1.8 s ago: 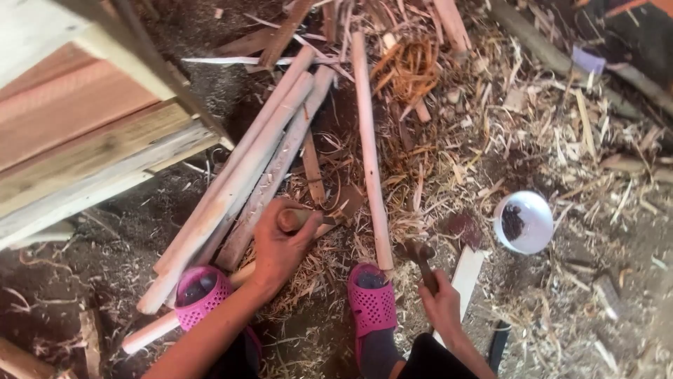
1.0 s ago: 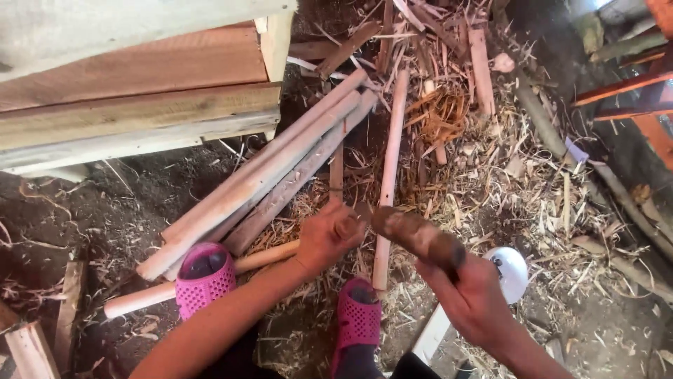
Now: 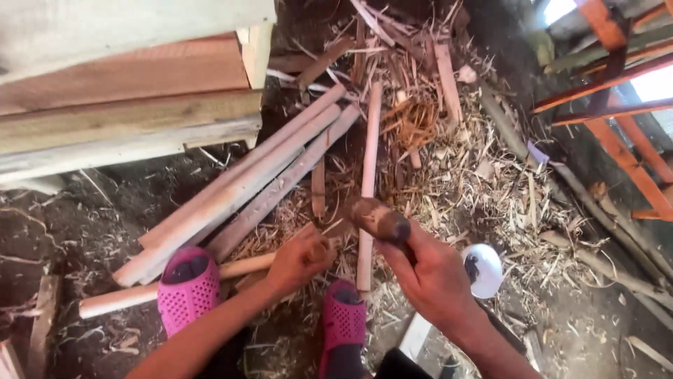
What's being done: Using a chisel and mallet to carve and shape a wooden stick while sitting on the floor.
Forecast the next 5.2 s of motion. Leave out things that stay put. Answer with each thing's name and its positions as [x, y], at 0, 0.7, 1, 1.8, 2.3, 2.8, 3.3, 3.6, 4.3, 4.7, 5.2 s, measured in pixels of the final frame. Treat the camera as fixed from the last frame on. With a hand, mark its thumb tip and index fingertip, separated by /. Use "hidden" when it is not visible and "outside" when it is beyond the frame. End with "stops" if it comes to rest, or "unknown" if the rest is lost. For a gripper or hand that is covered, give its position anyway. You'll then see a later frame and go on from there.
ball-peen hammer with dark handle: [391, 227] [385, 271] [386, 270] [387, 267] [377, 268] [379, 269] [383, 260] [381, 263] [408, 277] [405, 280] [412, 283]
wooden-handled chisel: [317, 252] [279, 248] [265, 252] [275, 266] [339, 235] [328, 249] [327, 247] hidden hidden hidden hidden
peeled wooden stick with carved end: [210, 275] [225, 275] [226, 273] [229, 282] [237, 279] stops
left hand: [331, 255]/[313, 263] [326, 255]/[325, 244] [306, 251]/[307, 236] [316, 272]/[316, 257] [363, 242]/[349, 242] [347, 256]/[341, 252] [348, 252]/[342, 248] [350, 254]/[341, 263] [356, 263]/[358, 256] [364, 273]/[358, 258] [358, 278]/[364, 267]
right hand: [384, 248]/[382, 228] [377, 280]/[382, 284] [380, 277]/[382, 280] [379, 275]/[382, 281] [372, 275]/[377, 281] [371, 275]/[375, 281] [379, 267]/[382, 269] [382, 269]/[375, 264] [361, 274]/[373, 263] [359, 277]/[379, 266] [369, 283]/[381, 268]

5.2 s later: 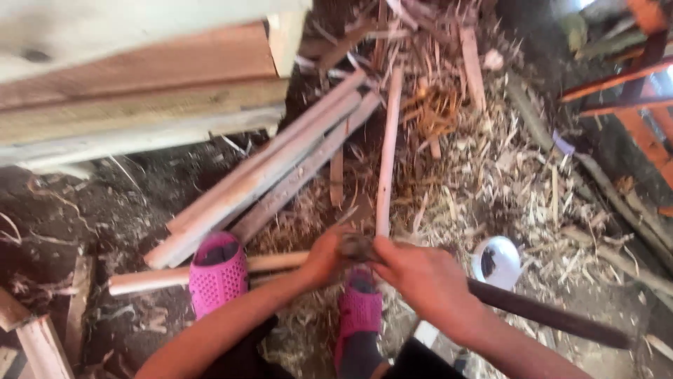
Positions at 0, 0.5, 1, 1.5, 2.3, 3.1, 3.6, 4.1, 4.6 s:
ball-peen hammer with dark handle: [421, 272] [415, 271] [417, 271] [419, 262] [397, 279] [395, 238] [404, 263] stops
wooden-handled chisel: hidden hidden hidden hidden [329, 249] [335, 237] [317, 245] [331, 252] [331, 252]
left hand: [363, 264]/[369, 253] [357, 258]/[364, 240] [357, 261]/[364, 245] [355, 254]/[364, 238] [366, 257]/[362, 241] [350, 250]/[337, 241] [326, 239]/[320, 235] [341, 260]/[341, 248] [344, 255]/[340, 243]
right hand: [376, 270]/[388, 255] [376, 271]/[387, 253] [379, 268]/[386, 253] [378, 253]/[384, 236] [384, 262]/[401, 262] [379, 254]/[385, 237] [393, 278]/[401, 280] stops

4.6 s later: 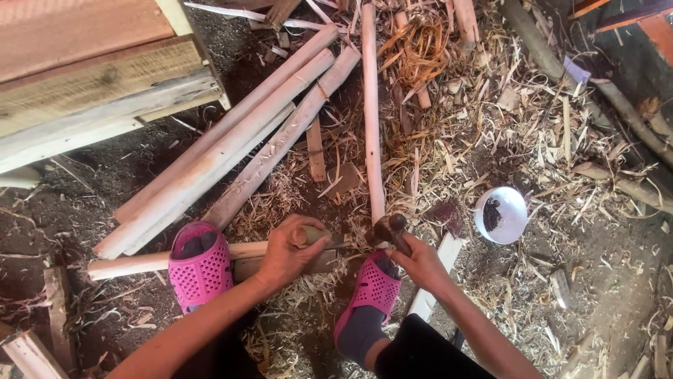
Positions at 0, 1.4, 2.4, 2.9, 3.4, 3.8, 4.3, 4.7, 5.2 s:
ball-peen hammer with dark handle: [397, 238] [375, 259] [381, 223] [347, 286] [367, 249] [374, 240] [374, 238] [376, 236] [383, 241]
wooden-handled chisel: [314, 239] hidden [318, 240] [319, 242] [320, 245] [318, 239] [326, 242] [337, 237] [337, 240]
left hand: [329, 240]/[324, 229] [346, 255]/[343, 230] [336, 239]/[329, 231] [339, 246]/[337, 233] [336, 255]/[334, 230] [326, 245]/[329, 236] [337, 243]/[335, 237] [347, 242]/[349, 226] [347, 246]/[348, 234]
right hand: [387, 255]/[397, 257] [333, 263]/[349, 249] [367, 237]/[371, 230] [347, 269]/[350, 261] [352, 265]/[349, 242] [365, 250]/[372, 240] [366, 247]/[372, 239] [367, 245]/[367, 233] [373, 252]/[385, 247]

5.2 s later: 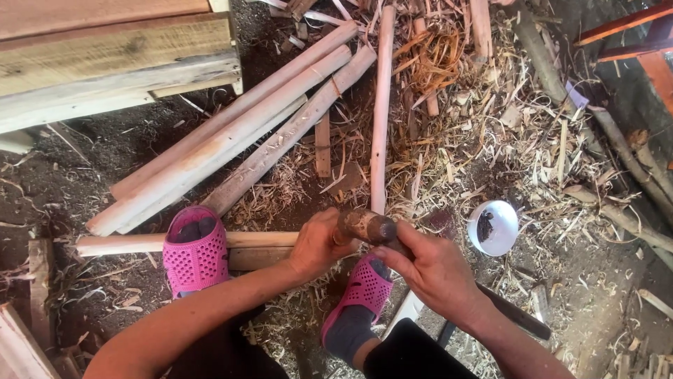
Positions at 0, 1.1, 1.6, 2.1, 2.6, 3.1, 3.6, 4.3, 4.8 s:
ball-peen hammer with dark handle: [391, 242] [394, 248] [400, 240] [411, 249] [424, 259] [421, 284] [476, 304] [403, 260] [414, 247]
left hand: [349, 244]/[353, 232] [357, 251]/[356, 235] [354, 244]/[349, 238] [351, 242]/[348, 239] [355, 241]/[347, 243] [356, 249]/[346, 248] [368, 249]/[357, 238] [360, 249]/[364, 232] [355, 253]/[350, 246]
right hand: [382, 252]/[392, 248] [383, 257]/[401, 252] [395, 253]/[396, 238] [397, 268]/[402, 247] [414, 264]/[418, 251] [414, 286]/[422, 270] [401, 268]/[392, 251] [402, 264]/[400, 247] [401, 258]/[407, 262]

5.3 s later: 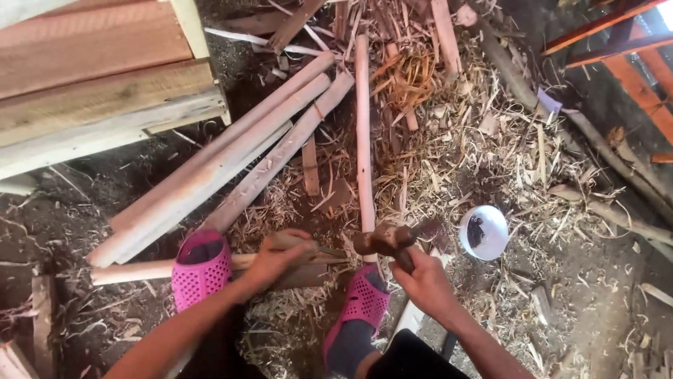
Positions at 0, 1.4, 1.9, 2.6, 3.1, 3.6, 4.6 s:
ball-peen hammer with dark handle: [400, 253] [402, 253] [411, 263] [406, 286] [419, 293] [421, 263] [415, 268]
wooden-handled chisel: [305, 247] [320, 255] [337, 268] [349, 268] [355, 272] [351, 257] [307, 233]
left hand: [313, 252]/[313, 242] [331, 261]/[329, 253] [348, 268]/[344, 266] [357, 269]/[367, 253] [353, 272]/[363, 254] [355, 273]/[361, 253] [316, 218]/[309, 219]
right hand: [394, 268]/[398, 274] [396, 275]/[398, 267] [400, 278]/[395, 272] [392, 293]/[400, 276] [408, 294]/[412, 271] [415, 277]/[419, 265] [402, 284]/[408, 281]

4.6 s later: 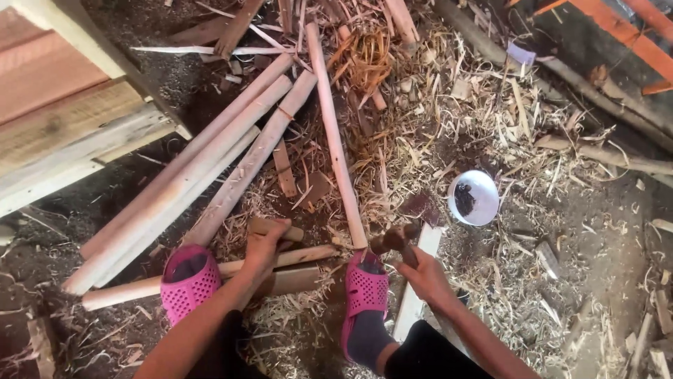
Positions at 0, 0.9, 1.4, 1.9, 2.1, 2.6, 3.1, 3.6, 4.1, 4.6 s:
ball-peen hammer with dark handle: [405, 251] [395, 256] [362, 235] [342, 241] [349, 264] [358, 266] [366, 253] [376, 257] [378, 252] [397, 229]
wooden-handled chisel: [288, 233] [300, 239] [315, 252] [308, 244] [312, 245] [320, 248] [327, 250] [329, 255] [330, 258] [293, 226]
left hand: [294, 217]/[289, 219] [312, 243]/[305, 232] [325, 255]/[312, 256] [314, 246]/[325, 225] [327, 256]/[327, 234] [326, 256]/[327, 243] [333, 263]/[329, 238] [339, 265]/[331, 243] [344, 261]/[338, 244] [312, 222]/[308, 218]
right hand: [393, 268]/[400, 264] [385, 272]/[392, 271] [354, 254]/[340, 243] [339, 263]/[338, 233] [346, 274]/[346, 250] [343, 269]/[346, 251] [351, 254]/[352, 234] [359, 252]/[361, 238] [361, 244]/[360, 233] [388, 247]/[396, 245]

